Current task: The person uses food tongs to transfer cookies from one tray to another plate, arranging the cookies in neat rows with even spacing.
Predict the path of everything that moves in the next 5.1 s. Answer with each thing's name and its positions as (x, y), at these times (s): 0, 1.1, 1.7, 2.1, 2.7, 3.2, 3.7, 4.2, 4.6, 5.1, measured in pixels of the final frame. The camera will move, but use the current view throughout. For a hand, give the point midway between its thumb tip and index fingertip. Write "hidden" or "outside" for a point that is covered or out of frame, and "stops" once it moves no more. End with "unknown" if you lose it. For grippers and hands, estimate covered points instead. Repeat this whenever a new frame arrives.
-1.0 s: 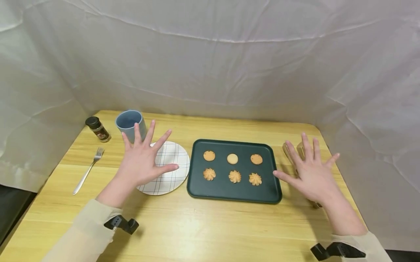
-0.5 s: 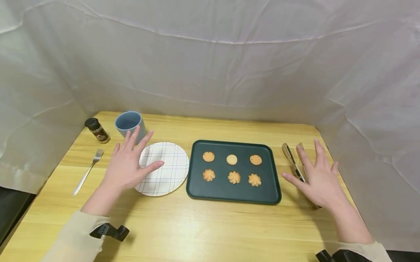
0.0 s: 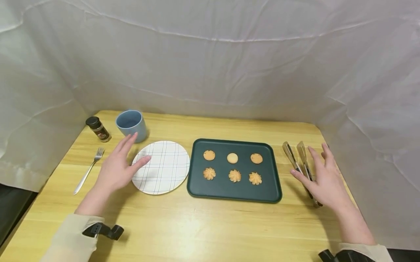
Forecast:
metal food tongs: (302, 170) (302, 170) (301, 169) (300, 167) (299, 159) (298, 157) (284, 162) (276, 164) stops
left hand: (144, 145) (137, 153) (138, 157) stops
right hand: (303, 159) (306, 164) (304, 166) (302, 168) (305, 164) (303, 162) (289, 164) (282, 167) stops

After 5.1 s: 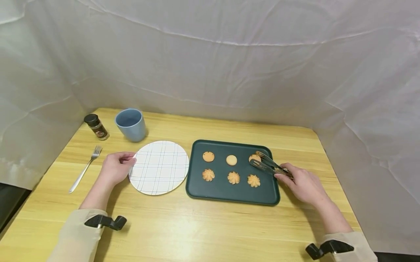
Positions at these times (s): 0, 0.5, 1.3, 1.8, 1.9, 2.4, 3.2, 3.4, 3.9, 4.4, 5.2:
metal food tongs: (276, 167) (275, 167) (275, 167) (273, 165) (271, 163) (261, 158) (233, 157) (225, 157) (215, 157) (197, 159) (196, 157)
round golden-brown cookie: (255, 159) (255, 159) (255, 158) (252, 157) (250, 156) (240, 152) (211, 152) (204, 155) (194, 155) (178, 159) (177, 158)
right hand: (278, 170) (278, 170) (280, 172) (279, 170) (277, 169) (268, 163) (238, 162) (232, 162) (221, 161) (205, 164) (203, 161)

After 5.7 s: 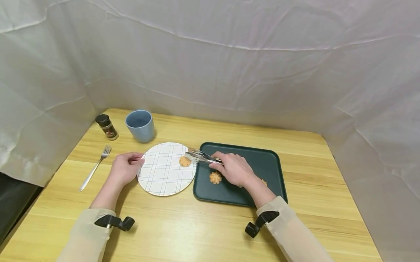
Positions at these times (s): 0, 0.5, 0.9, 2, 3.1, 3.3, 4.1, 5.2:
metal food tongs: (205, 158) (218, 157) (240, 157) (257, 169) (257, 167) (256, 167) (256, 167) (251, 165)
right hand: (211, 161) (226, 161) (245, 161) (263, 171) (263, 169) (262, 170) (263, 172) (258, 171)

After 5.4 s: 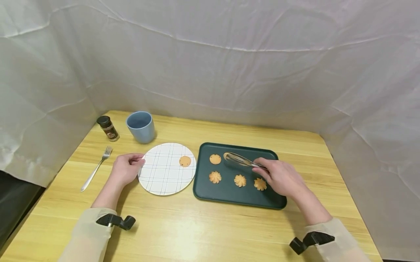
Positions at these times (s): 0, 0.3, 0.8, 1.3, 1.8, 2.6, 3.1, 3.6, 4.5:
metal food tongs: (247, 162) (240, 160) (228, 159) (219, 158) (205, 159) (186, 161) (185, 161) (187, 159) (193, 155)
round pale cookie: (228, 156) (221, 154) (208, 153) (199, 155) (186, 155) (170, 159) stops
right hand: (254, 169) (246, 167) (235, 164) (224, 164) (212, 164) (194, 165) (192, 164) (193, 161) (201, 156)

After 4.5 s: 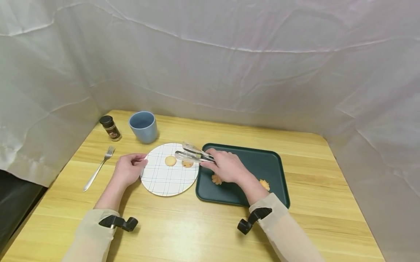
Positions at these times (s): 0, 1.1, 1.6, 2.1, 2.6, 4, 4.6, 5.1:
metal food tongs: (196, 156) (234, 163) (234, 164) (234, 164) (234, 163) (233, 160) (225, 157) (213, 156)
round golden-brown cookie: (218, 160) (218, 160) (218, 160) (218, 160) (219, 158) (216, 155) (207, 153) (196, 152)
right hand: (204, 157) (239, 166) (240, 165) (240, 166) (240, 166) (240, 165) (230, 162) (220, 161)

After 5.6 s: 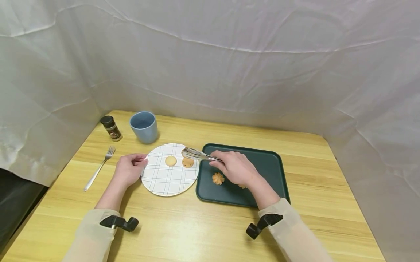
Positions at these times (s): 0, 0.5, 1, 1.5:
metal food tongs: (203, 156) (193, 158) (180, 160) (173, 160)
round golden-brown cookie: (186, 153) (175, 155) (164, 157) (157, 157)
right hand: (211, 161) (200, 163) (189, 163) (181, 162)

